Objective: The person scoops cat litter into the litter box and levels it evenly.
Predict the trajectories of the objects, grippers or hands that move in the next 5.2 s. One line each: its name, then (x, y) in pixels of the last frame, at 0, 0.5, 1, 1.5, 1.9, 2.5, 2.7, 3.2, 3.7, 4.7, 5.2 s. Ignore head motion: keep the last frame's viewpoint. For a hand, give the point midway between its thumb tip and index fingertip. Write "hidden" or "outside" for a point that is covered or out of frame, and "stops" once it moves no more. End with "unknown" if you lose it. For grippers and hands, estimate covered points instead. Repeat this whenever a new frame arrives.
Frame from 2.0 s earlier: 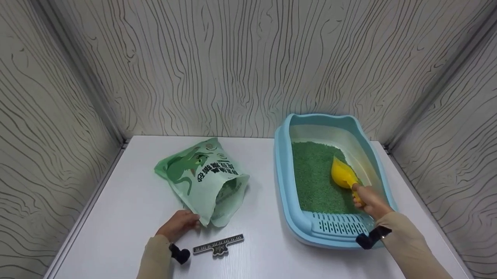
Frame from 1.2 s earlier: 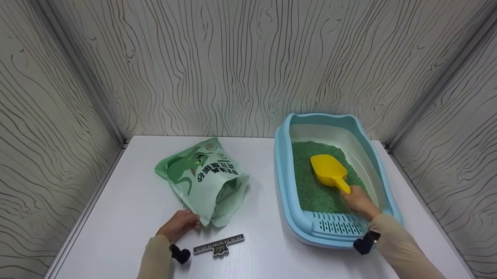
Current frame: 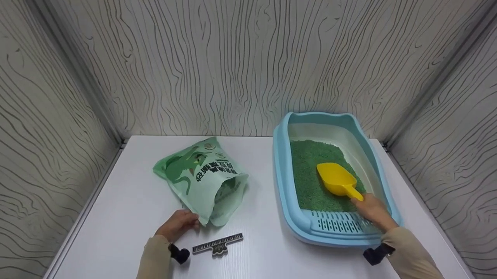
yellow plastic scoop: (339, 180) (341, 177) (332, 173) (326, 165) (314, 164) (289, 180) (279, 190) (265, 205) (255, 205) (243, 196) (235, 192)
right hand: (361, 208) (362, 208) (356, 208) (352, 201) (344, 202) (324, 214) (317, 220) (304, 230) (288, 230) (266, 221) (249, 215)

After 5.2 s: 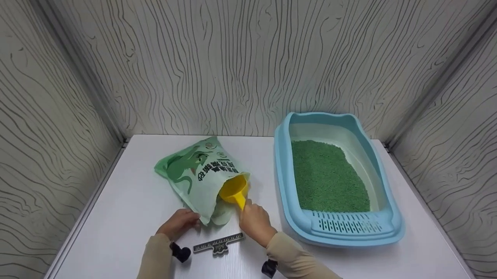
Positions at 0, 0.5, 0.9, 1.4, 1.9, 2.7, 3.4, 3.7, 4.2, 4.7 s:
yellow plastic scoop: (236, 191) (237, 190) (241, 193) (240, 193) (238, 194) (235, 200) (240, 202) (244, 204) (254, 203) (263, 202)
right hand: (250, 215) (254, 214) (261, 220) (259, 220) (261, 220) (261, 225) (272, 227) (280, 230) (298, 231) (311, 227)

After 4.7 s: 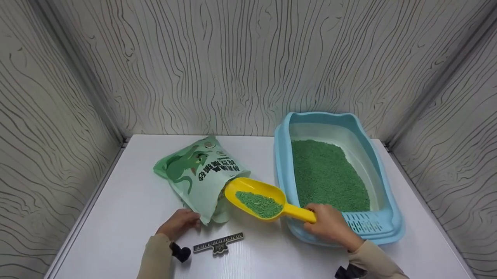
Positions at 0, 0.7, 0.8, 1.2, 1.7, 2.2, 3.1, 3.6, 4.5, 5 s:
yellow plastic scoop: (263, 201) (275, 199) (277, 199) (289, 192) (310, 184) (332, 180) (364, 187) (368, 192) stops
right hand: (311, 226) (323, 222) (324, 221) (337, 217) (356, 214) (377, 211) (415, 217) (421, 217) (425, 220) (428, 210)

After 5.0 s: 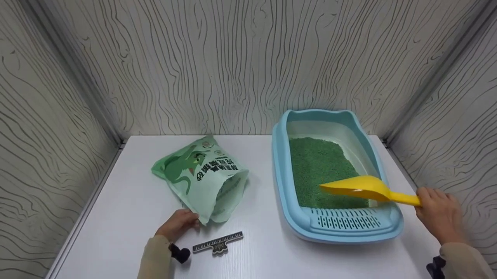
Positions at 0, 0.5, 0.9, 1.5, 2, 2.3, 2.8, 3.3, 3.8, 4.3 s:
yellow plastic scoop: (367, 188) (351, 179) (338, 177) (328, 164) (300, 174) (291, 181) (273, 198) (258, 208) (249, 209) (244, 210)
right hand: (426, 205) (403, 199) (386, 201) (370, 199) (343, 205) (334, 209) (320, 221) (300, 225) (289, 227) (276, 227)

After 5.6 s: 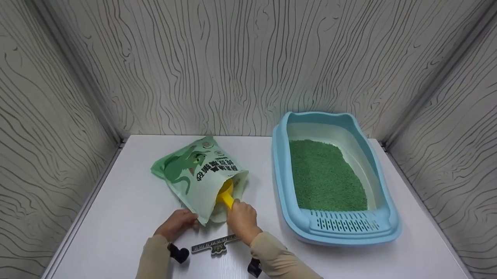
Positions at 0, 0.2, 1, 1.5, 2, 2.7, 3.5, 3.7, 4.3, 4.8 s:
yellow plastic scoop: (226, 193) (226, 194) (229, 196) (228, 196) (229, 196) (232, 194) (240, 197) (241, 198) (248, 201) (253, 200)
right hand: (238, 215) (240, 220) (245, 223) (244, 222) (247, 219) (255, 217) (269, 227) (272, 229) (282, 229) (293, 226)

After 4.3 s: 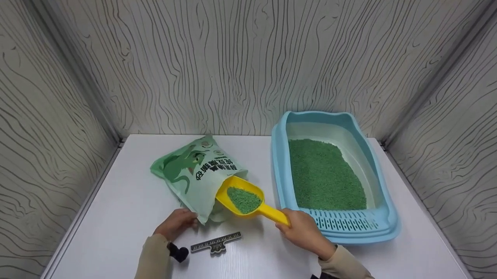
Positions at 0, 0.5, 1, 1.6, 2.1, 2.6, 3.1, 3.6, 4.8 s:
yellow plastic scoop: (247, 200) (252, 199) (260, 197) (272, 190) (288, 179) (303, 171) (315, 164) (321, 159) (343, 147)
right hand: (282, 228) (292, 225) (301, 223) (313, 215) (329, 207) (342, 200) (353, 192) (358, 186) (369, 171)

